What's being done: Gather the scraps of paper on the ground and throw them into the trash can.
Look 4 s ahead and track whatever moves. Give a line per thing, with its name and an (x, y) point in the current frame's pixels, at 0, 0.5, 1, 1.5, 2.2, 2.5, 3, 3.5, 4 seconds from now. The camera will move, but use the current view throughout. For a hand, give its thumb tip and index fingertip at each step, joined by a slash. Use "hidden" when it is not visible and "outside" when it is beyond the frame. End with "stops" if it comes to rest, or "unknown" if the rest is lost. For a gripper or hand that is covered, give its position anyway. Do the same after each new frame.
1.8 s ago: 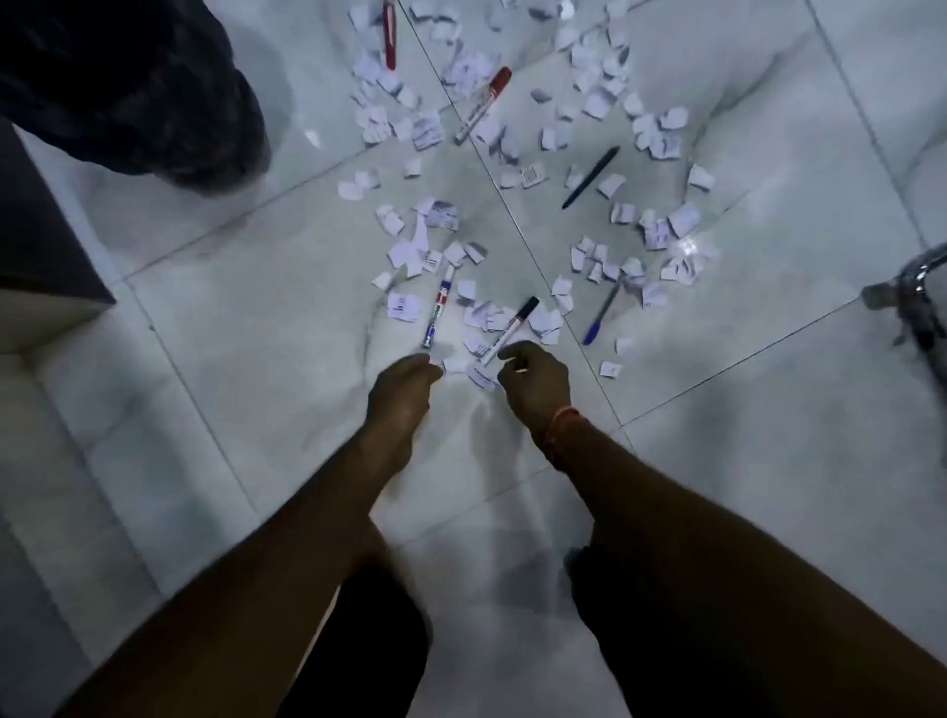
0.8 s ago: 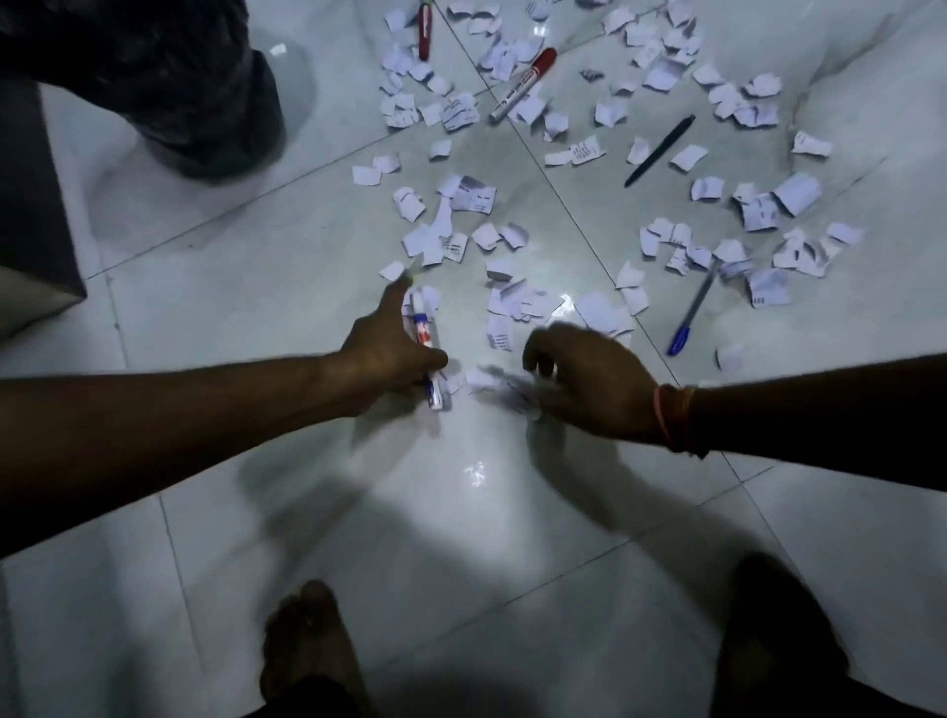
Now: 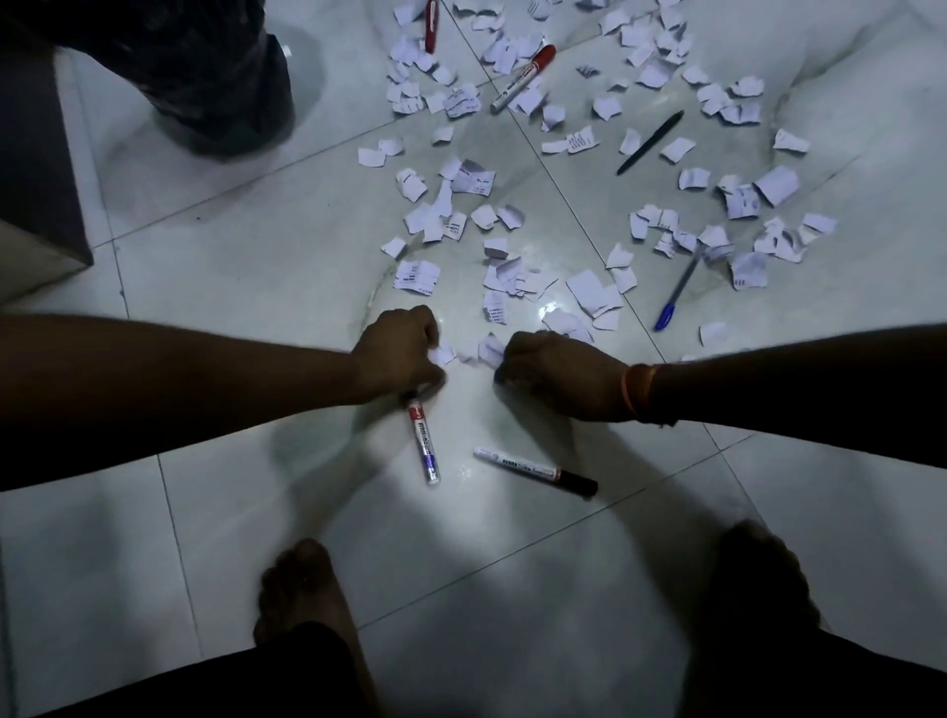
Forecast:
bunch of white paper scraps: (511, 289) (506, 295) (507, 288) (487, 270) (478, 270) (481, 283) (482, 281) (476, 250) (473, 187)
left hand: (440, 380)/(431, 345) (449, 361)/(449, 333) (471, 350)/(446, 278) (459, 300)/(424, 233) (450, 254)/(436, 223) (446, 280)/(454, 253) (483, 341)/(461, 242) (465, 300)/(447, 225) (466, 214)/(471, 184)
right hand: (535, 384)/(504, 380) (589, 352)/(591, 307) (564, 365)/(579, 293) (575, 275)/(576, 222) (530, 266)/(511, 233) (528, 250)/(495, 218) (495, 353)/(497, 243) (498, 288)/(507, 212) (476, 209)/(462, 184)

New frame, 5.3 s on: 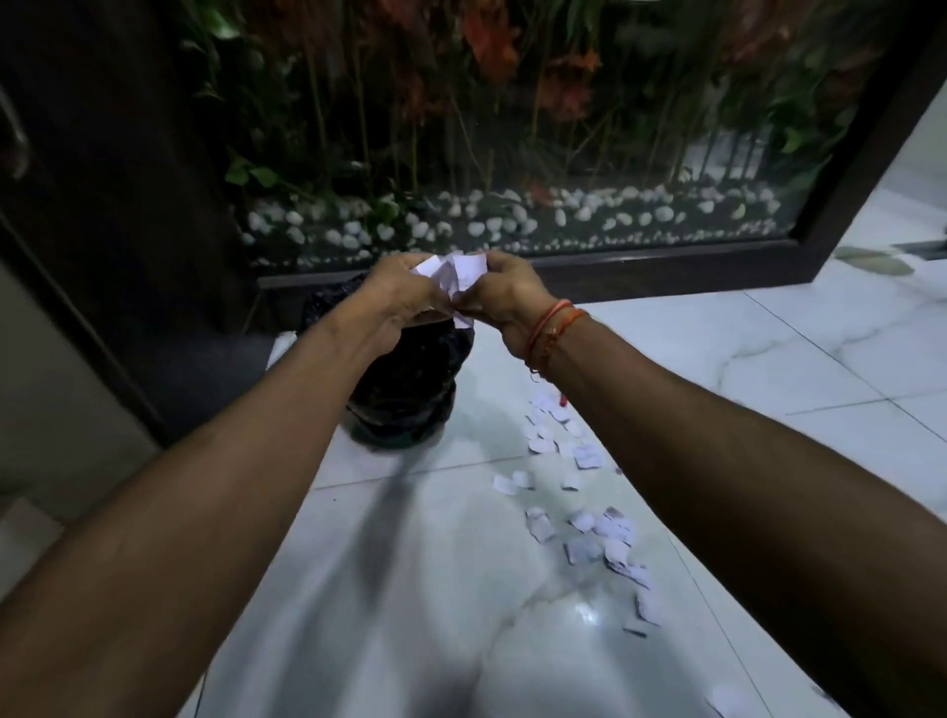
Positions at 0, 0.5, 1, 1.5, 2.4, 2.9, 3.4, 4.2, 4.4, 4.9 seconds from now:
bunch of white paper scraps: (453, 277) (378, 290) hidden hidden hidden hidden hidden hidden hidden hidden
bunch of white paper scraps: hidden hidden hidden hidden outside outside outside outside (831, 707) (903, 702)
left hand: (456, 315)/(452, 272) (401, 313)/(377, 277) (519, 391)/(521, 360) (723, 676)/(727, 643) (716, 713)/(721, 685) (708, 717)/(718, 688) outside/(725, 691) (722, 680)/(707, 612) (763, 690)/(730, 600) (747, 655)/(723, 578)
right hand: (451, 302)/(453, 279) (417, 310)/(408, 295) (551, 415)/(537, 406) (830, 679)/(793, 652) outside outside outside outside/(880, 667) outside/(944, 685) (926, 694)/(908, 663)

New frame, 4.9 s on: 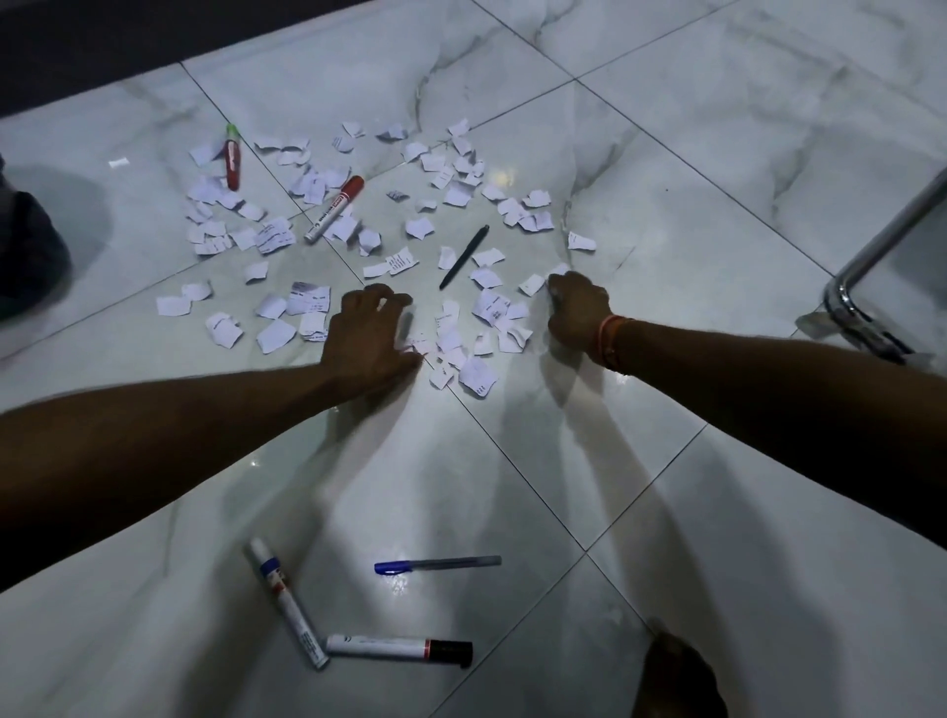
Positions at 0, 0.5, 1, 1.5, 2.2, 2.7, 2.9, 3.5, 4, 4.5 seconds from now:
bunch of white paper scraps: (473, 338) (414, 359) (361, 373) (342, 359) (330, 336) (316, 321) (290, 312) outside outside hidden
left hand: (421, 358)/(406, 303) (369, 365)/(337, 336) (343, 408)/(325, 340) (360, 420)/(339, 305) (360, 396)/(336, 291) (355, 360)/(343, 321) (336, 342)/(331, 309) (111, 240)/(101, 187) outside outside
right hand: (552, 324)/(553, 308) (472, 352)/(458, 326) (440, 418)/(439, 358) (413, 391)/(404, 301) (377, 395)/(389, 291) (360, 340)/(359, 300) (345, 321)/(343, 294) (70, 207)/(112, 184) outside outside

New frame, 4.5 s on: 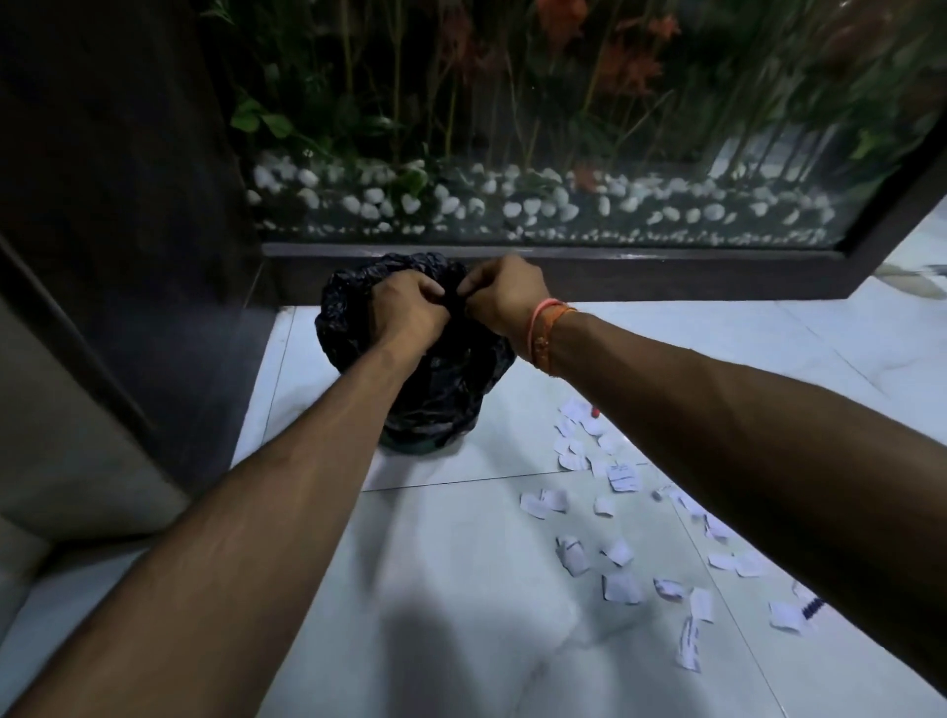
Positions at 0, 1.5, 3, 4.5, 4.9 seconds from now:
white marker with red cap: (686, 477) (686, 477) (686, 477) (683, 522) (655, 574)
black pen: (812, 607) (812, 607) (812, 607) (820, 619) (791, 602)
bunch of white paper scraps: hidden (706, 621) (684, 611) (744, 649) (744, 649)
left hand: (441, 317)/(448, 298) (626, 620)/(591, 547) (639, 535)/(605, 485) (713, 546)/(694, 535) (692, 590)/(644, 513)
right hand: (477, 302)/(464, 297) (756, 638)/(743, 569) (705, 587)/(668, 563) (831, 618)/(809, 606) (804, 604)/(787, 584)

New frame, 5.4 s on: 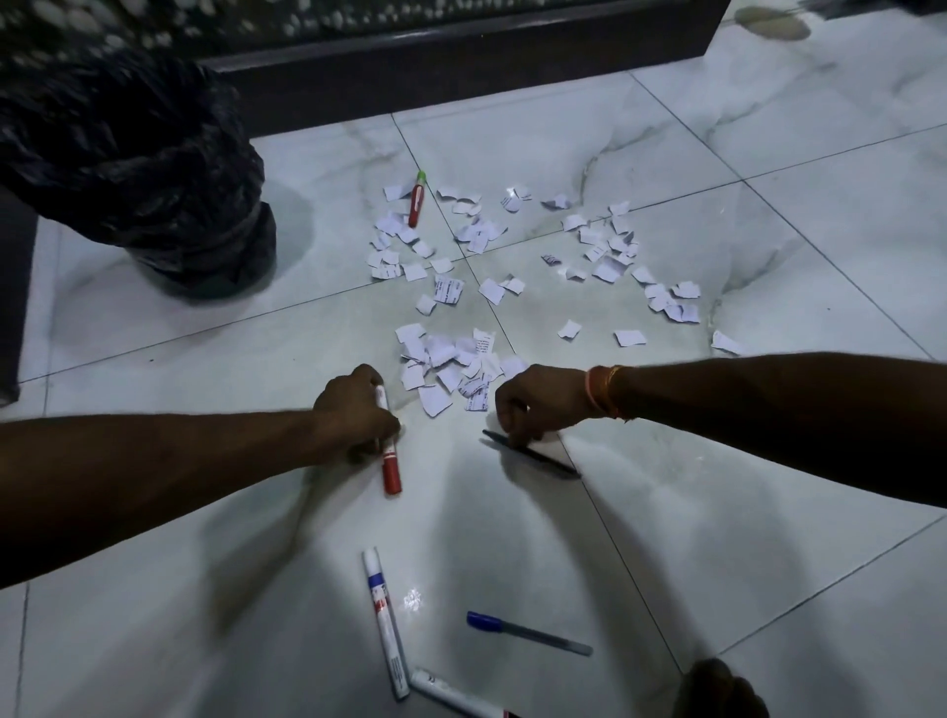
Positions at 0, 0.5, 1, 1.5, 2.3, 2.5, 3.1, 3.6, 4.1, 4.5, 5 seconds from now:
black pen: (531, 453) (503, 510) stops
bunch of white paper scraps: (451, 367) (445, 358) (469, 338) (503, 329) (522, 331) (525, 330) (512, 330) (530, 313) (530, 315) (513, 317) (502, 306)
left hand: (398, 430)/(381, 390) (435, 408)/(417, 329) (455, 369)/(431, 305) (492, 361)/(471, 304) (517, 355)/(492, 309) (521, 344)/(489, 307) (495, 310)/(457, 281) (516, 334)/(491, 324) (512, 319)/(488, 294) (507, 342)/(478, 309) (501, 332)/(491, 312)
right hand: (518, 435)/(514, 421) (466, 406)/(482, 357) (573, 356)/(585, 325) (598, 347)/(609, 313) (667, 348)/(702, 318) (632, 347)/(646, 311) (599, 313)/(595, 294) (596, 298)/(582, 274) (613, 286)/(609, 261) (557, 319)/(532, 287) (495, 327)/(494, 303)

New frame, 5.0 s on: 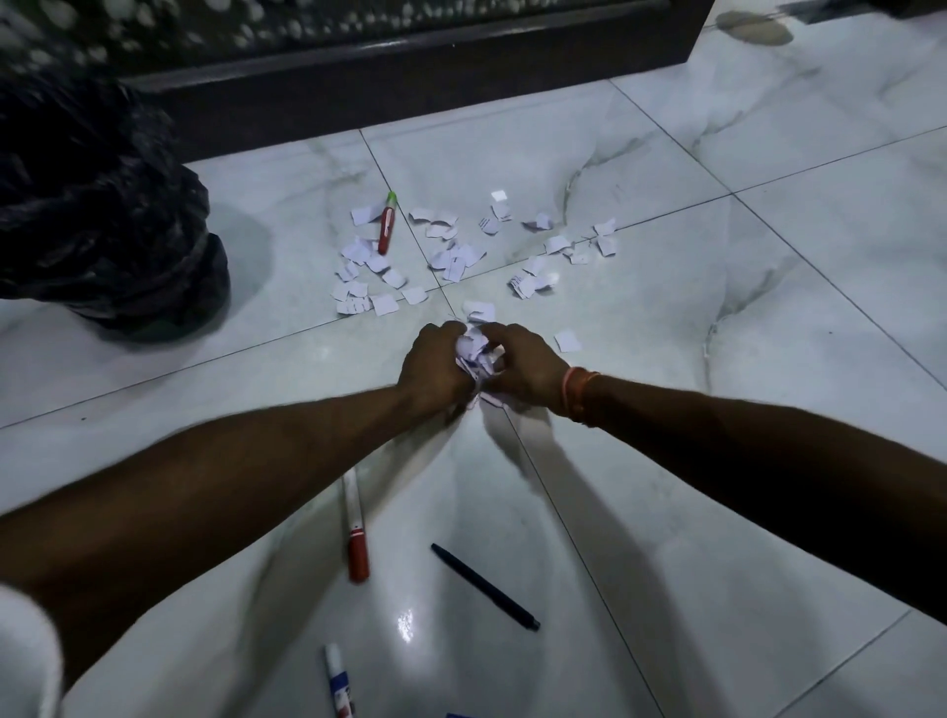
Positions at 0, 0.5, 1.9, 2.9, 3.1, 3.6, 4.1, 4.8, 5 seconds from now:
red pen with green cap: (388, 224) (388, 224) (388, 224) (388, 224) (388, 224) (388, 224) (388, 224) (403, 230) (408, 240)
bunch of white paper scraps: (476, 357) (418, 293) hidden hidden hidden hidden hidden hidden hidden
bunch of white paper scraps: hidden (488, 383) (488, 383) (488, 383) (488, 383) (470, 343) (450, 327) stops
left hand: (480, 378)/(468, 352) (429, 307)/(416, 292) outside (396, 428)/(389, 372) (439, 437)/(422, 363) (472, 377)/(451, 328) (427, 291)/(400, 258) (384, 253)/(393, 254) (391, 271)/(388, 255)
right hand: (473, 372)/(471, 343) (433, 327)/(423, 293) outside (528, 393)/(511, 335) (567, 443)/(558, 356) (486, 362)/(480, 316) (499, 330)/(470, 318) (482, 298)/(461, 290) (482, 289)/(467, 284)

